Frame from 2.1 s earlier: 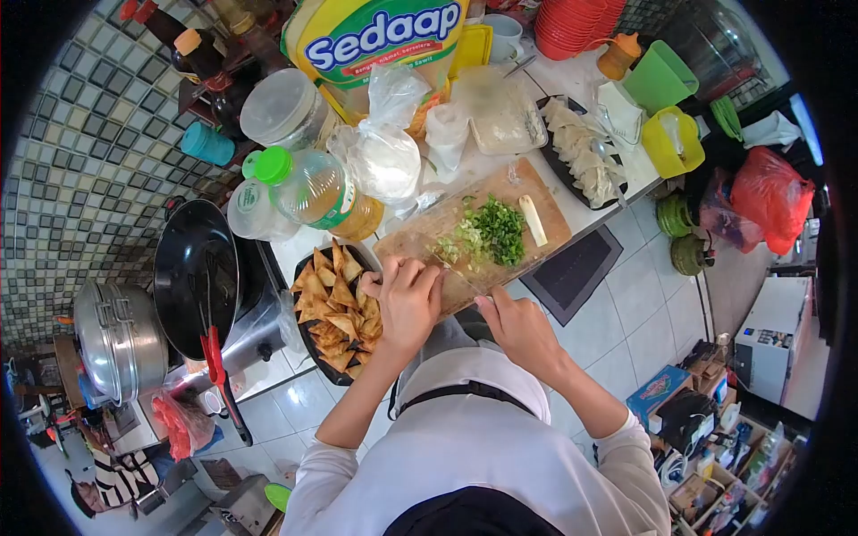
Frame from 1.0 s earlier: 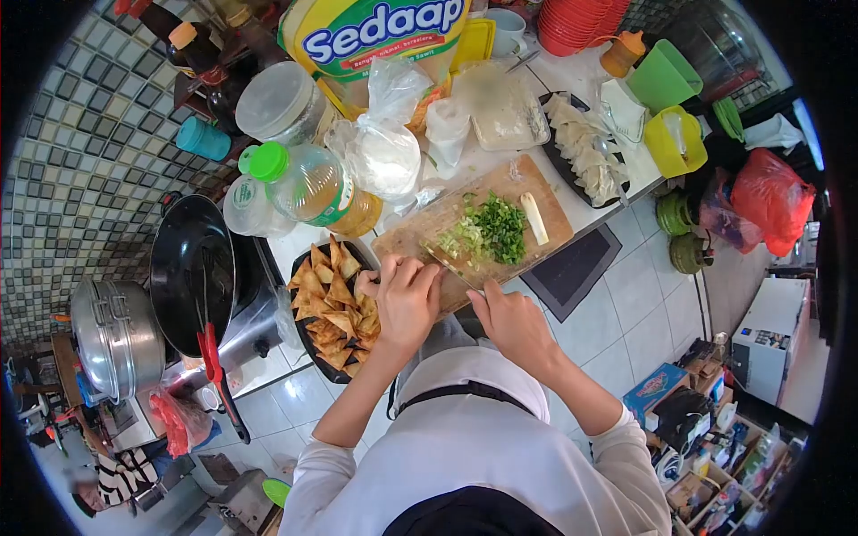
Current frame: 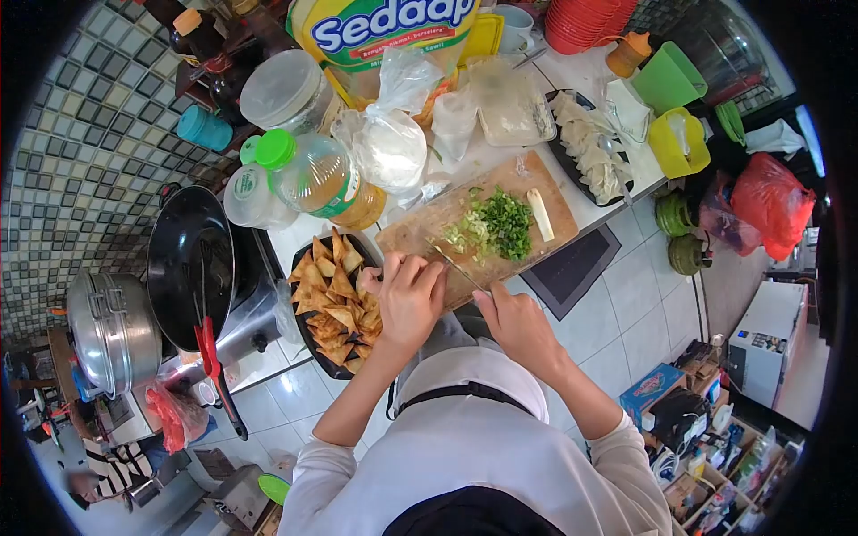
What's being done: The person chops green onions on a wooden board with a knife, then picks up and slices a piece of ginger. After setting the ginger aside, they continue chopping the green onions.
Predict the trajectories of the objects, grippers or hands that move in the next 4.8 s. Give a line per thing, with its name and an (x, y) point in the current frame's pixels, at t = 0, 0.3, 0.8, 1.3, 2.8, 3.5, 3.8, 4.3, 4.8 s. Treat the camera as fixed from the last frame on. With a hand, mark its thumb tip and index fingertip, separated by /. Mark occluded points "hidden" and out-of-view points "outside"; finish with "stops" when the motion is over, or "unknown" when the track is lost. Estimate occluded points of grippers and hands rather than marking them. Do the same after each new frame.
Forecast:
right hand: (477, 298)/(493, 301) (494, 309)/(512, 310) (481, 303)/(497, 307) (487, 303)/(505, 306) (486, 300)/(500, 303) (473, 301)/(494, 304) (484, 300)/(501, 300) (482, 304)/(495, 309) (485, 300)/(498, 311)

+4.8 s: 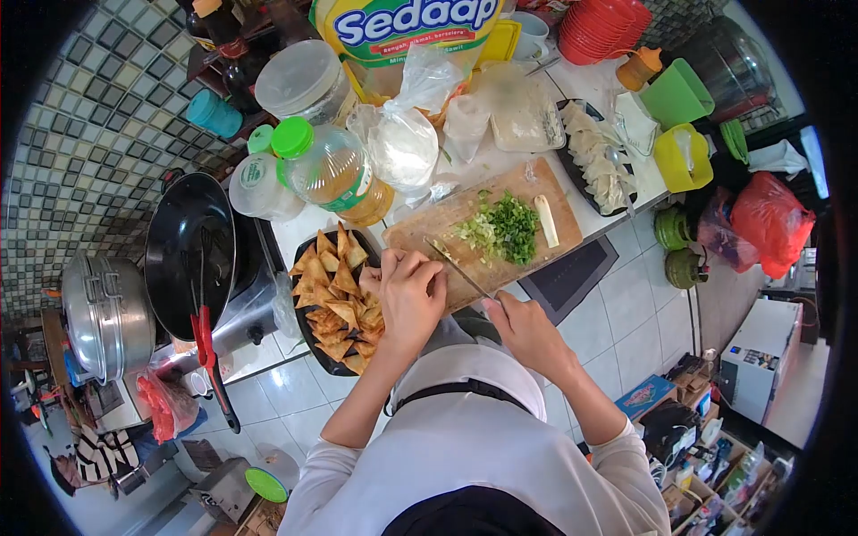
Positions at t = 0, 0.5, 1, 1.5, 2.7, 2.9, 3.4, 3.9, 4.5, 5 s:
kitchen knife: (475, 285) (487, 292) (496, 288) (504, 287) (558, 295) (564, 328) (490, 317) (509, 276) (493, 278) (489, 293)
thick white green onion stalk: (546, 221) (546, 221) (546, 221) (546, 221) (546, 221) (546, 221) (563, 226) (458, 182) (429, 263) (422, 268)
left hand: (441, 274)/(440, 273) (442, 275)/(442, 276) (451, 262)/(446, 263) (447, 252)/(445, 247) (499, 210)/(499, 189) (550, 213)/(565, 199) (555, 227)/(559, 220) (469, 204)/(477, 175) (415, 282)/(424, 266) (413, 275)/(407, 257)
right hand: (489, 302)/(501, 313) (503, 312)/(517, 322) (508, 307)/(522, 318) (524, 307)/(530, 321) (572, 318)/(575, 321) (556, 328)/(558, 330) (501, 338)/(510, 327) (512, 299)/(519, 296) (512, 305)/(519, 295) (506, 320)/(510, 317)

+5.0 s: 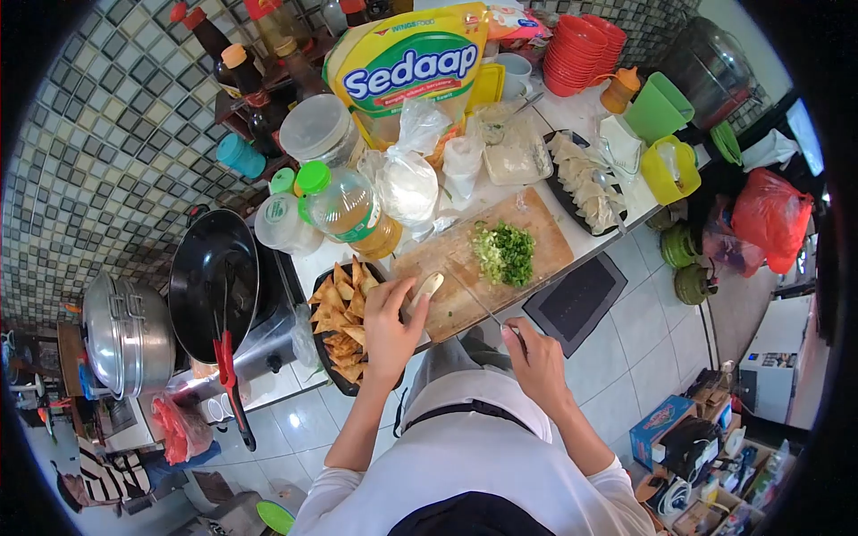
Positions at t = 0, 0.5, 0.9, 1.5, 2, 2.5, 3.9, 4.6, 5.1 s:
kitchen knife: (488, 311) (477, 319) (464, 312) (469, 317) (489, 305) (525, 291) (529, 332) (482, 304) (477, 304)
thick white green onion stalk: (426, 291) (438, 295) (441, 293) (438, 294) (441, 289) hidden (429, 315) (457, 298) (455, 295)
left hand: (418, 297)/(412, 281) (444, 300)/(433, 290) (444, 300)/(438, 296) (439, 300)/(433, 299) (449, 300)/(437, 287) (459, 265)/(447, 268) (400, 356)/(393, 342) (453, 312)/(438, 282) (470, 312)/(443, 280)
right hand: (504, 334)/(508, 332) (490, 329)/(492, 328) (483, 335)/(487, 332) (482, 340)/(491, 335) (507, 326)/(504, 327) (545, 322)/(533, 333) (538, 368)/(532, 372) (500, 324)/(500, 325) (497, 328)/(496, 332)

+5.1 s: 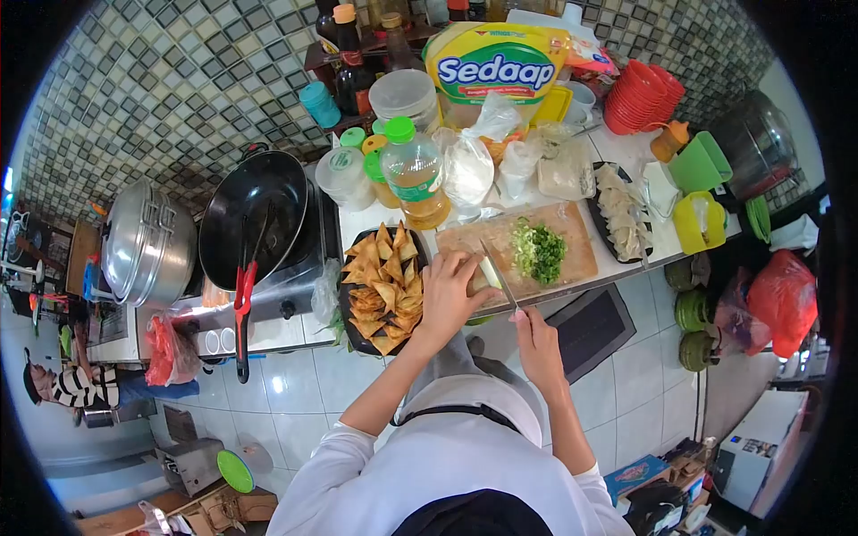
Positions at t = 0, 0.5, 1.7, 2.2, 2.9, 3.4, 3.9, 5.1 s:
kitchen knife: (505, 288) (505, 292) (499, 286) (507, 296) (524, 317) (509, 303) (519, 317) (522, 311)
split strip of white onion stalk: hidden hidden hidden (489, 273) (489, 276) (487, 276) (466, 254) (465, 250)
left hand: (497, 294)/(481, 259) (497, 292)/(480, 259) (496, 293)/(482, 266) (495, 292)/(480, 266) (493, 296)/(482, 267) (490, 296)/(479, 265) (468, 271)/(456, 241) (477, 272)/(471, 269)
right hand: (519, 313)/(516, 319) (518, 316)/(518, 317) (509, 306)/(516, 310) (515, 316)/(526, 327) (541, 343)/(547, 356) (517, 325)/(527, 335) (535, 341)/(541, 357) (537, 336)/(536, 351)

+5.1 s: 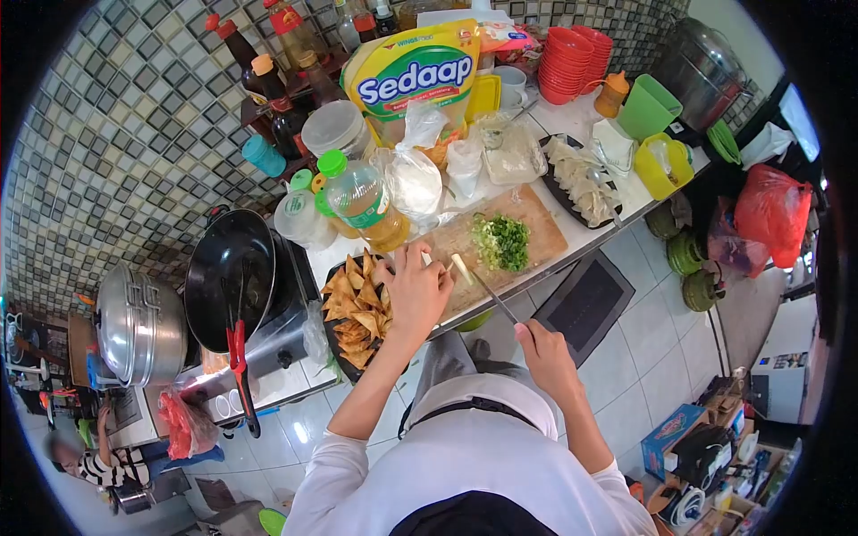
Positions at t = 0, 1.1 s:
left hand: (447, 279)/(440, 277) (441, 307)/(446, 296)

